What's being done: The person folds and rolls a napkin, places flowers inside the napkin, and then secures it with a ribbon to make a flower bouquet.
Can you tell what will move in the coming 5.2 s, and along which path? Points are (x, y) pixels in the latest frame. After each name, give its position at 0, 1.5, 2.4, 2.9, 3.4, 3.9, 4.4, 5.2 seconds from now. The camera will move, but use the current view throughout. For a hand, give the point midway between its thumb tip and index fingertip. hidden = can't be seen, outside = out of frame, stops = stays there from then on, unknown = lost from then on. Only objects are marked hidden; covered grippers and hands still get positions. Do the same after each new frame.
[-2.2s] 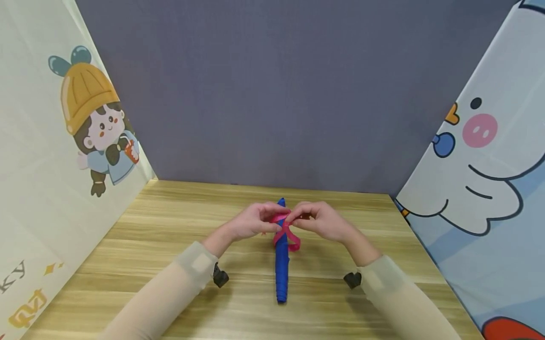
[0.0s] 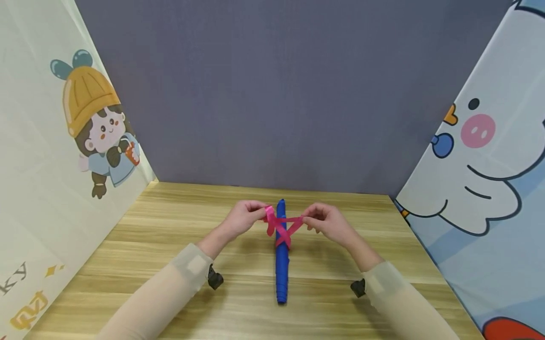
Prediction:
left hand: (273, 212) (245, 202) (242, 200) (243, 201) (260, 203) (277, 214) stops
right hand: (305, 219) (323, 219) (330, 216) (330, 215) (322, 209) (320, 208) stops

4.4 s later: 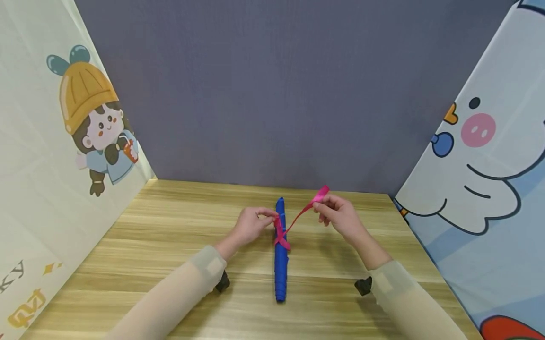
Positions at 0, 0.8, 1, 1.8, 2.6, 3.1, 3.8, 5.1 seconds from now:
pink satin ribbon: (282, 238) (283, 236) (284, 234) (286, 230) (283, 236) (284, 233) (282, 226) (281, 233)
left hand: (279, 219) (279, 216) (282, 217) (287, 237) (282, 233) (289, 242) (283, 230) (255, 234)
right hand: (318, 207) (317, 207) (316, 206) (315, 206) (318, 208) (320, 209) (324, 213) (329, 220)

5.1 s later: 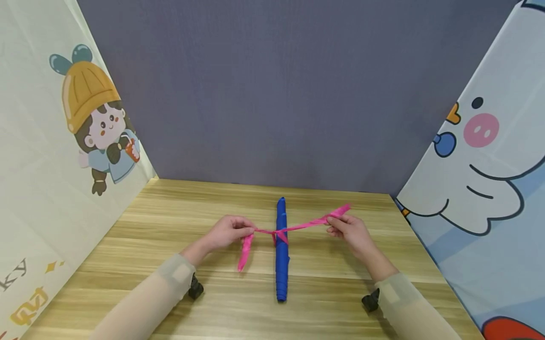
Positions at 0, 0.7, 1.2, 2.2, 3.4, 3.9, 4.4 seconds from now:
left hand: (256, 233) (246, 242) (247, 241) (243, 241) (239, 250) (241, 255) (241, 258)
right hand: (330, 220) (339, 224) (336, 230) (340, 238) (341, 236) (338, 228) (335, 224)

